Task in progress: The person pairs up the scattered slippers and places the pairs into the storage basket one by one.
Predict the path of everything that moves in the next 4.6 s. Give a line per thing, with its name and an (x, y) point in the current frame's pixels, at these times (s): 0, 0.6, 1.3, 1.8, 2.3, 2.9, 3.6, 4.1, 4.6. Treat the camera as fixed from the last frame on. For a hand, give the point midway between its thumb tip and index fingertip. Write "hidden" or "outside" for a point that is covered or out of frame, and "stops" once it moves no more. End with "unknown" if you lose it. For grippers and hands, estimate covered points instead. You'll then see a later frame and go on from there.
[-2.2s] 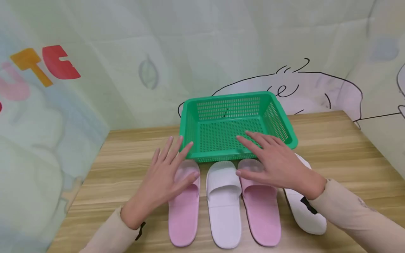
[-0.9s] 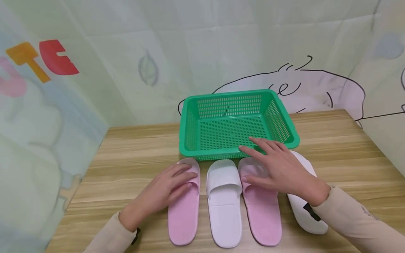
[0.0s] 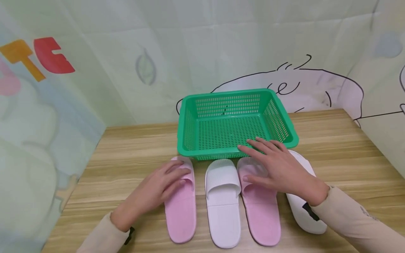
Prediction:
left hand: (181, 176) (171, 174) (167, 185) (168, 189) (168, 193) (171, 196) stops
right hand: (233, 163) (234, 162) (234, 162) (233, 161) (234, 161) (233, 161) (234, 180) (240, 178) (241, 180)

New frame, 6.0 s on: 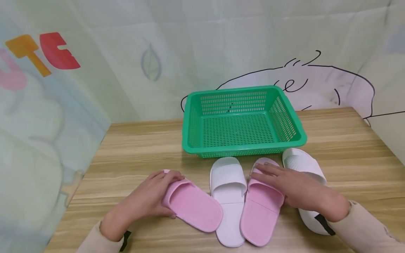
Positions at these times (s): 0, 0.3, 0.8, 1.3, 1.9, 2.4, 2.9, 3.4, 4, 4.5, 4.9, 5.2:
pink slipper: (189, 202) (189, 203) (189, 202) (188, 201) (203, 192) (210, 179) (210, 172) (210, 171) (209, 174) (210, 176) (210, 177) (206, 179)
pink slipper: (263, 202) (263, 203) (263, 202) (263, 202) (263, 202) (263, 202) (262, 203) (266, 204) (271, 195) (267, 183) (264, 174) (257, 174)
left hand: (173, 195) (173, 197) (173, 198) (173, 194) (184, 190) (191, 179) (190, 171) (190, 171) (189, 175) (193, 177) (197, 178) (201, 180)
right hand: (260, 182) (261, 183) (260, 185) (263, 185) (262, 185) (261, 182) (258, 184) (264, 190) (275, 189) (271, 179) (268, 172) (260, 173)

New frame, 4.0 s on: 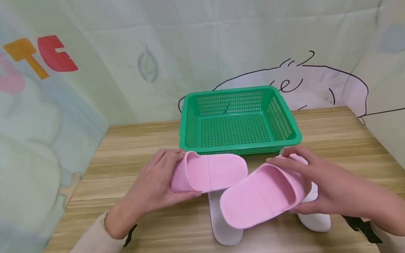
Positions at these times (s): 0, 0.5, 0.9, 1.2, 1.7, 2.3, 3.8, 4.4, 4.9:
pink slipper: (206, 173) (206, 175) (206, 176) (203, 177) (204, 179) (211, 179) (219, 183) stops
pink slipper: (266, 193) (262, 181) (259, 172) (252, 172) (246, 173) (244, 173) (240, 180) stops
left hand: (186, 174) (189, 176) (194, 177) (198, 179) (204, 180) (210, 178) (218, 184) (222, 188) (225, 186)
right hand: (270, 186) (266, 177) (263, 170) (255, 171) (247, 170) (242, 172) (227, 182) stops

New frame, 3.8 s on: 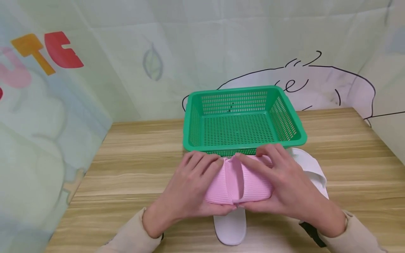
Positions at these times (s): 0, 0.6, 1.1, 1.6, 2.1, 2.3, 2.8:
pink slipper: (223, 183) (224, 185) (225, 183) (232, 177) (252, 168) (258, 162) (264, 136)
pink slipper: (244, 180) (246, 182) (246, 181) (250, 175) (265, 166) (271, 160) (276, 133)
left hand: (221, 183) (226, 187) (228, 186) (221, 176) (204, 163) (204, 164) (204, 168)
right hand: (230, 182) (231, 185) (232, 184) (242, 179) (262, 168) (268, 162) (275, 138)

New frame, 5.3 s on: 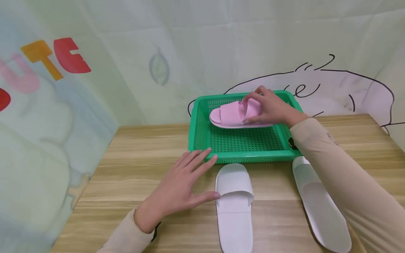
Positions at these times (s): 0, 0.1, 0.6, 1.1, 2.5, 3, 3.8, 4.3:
pink slipper: (239, 116) (239, 118) (242, 125) stops
pink slipper: (246, 113) (246, 115) (249, 122) stops
right hand: (236, 113) (237, 116) (240, 124) (243, 124) (244, 124) (244, 125) (236, 108) (236, 106)

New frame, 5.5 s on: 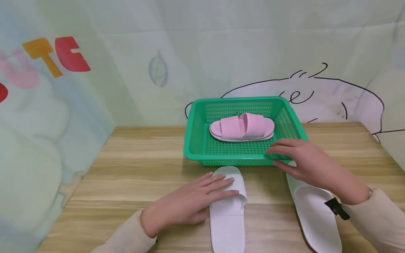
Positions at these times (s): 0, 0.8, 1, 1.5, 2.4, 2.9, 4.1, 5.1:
left hand: (215, 198) (218, 195) (218, 196) (218, 195) (209, 201) (210, 204) stops
right hand: (261, 159) (262, 166) (261, 166) (262, 168) (261, 168) (262, 168) (260, 168) (289, 183)

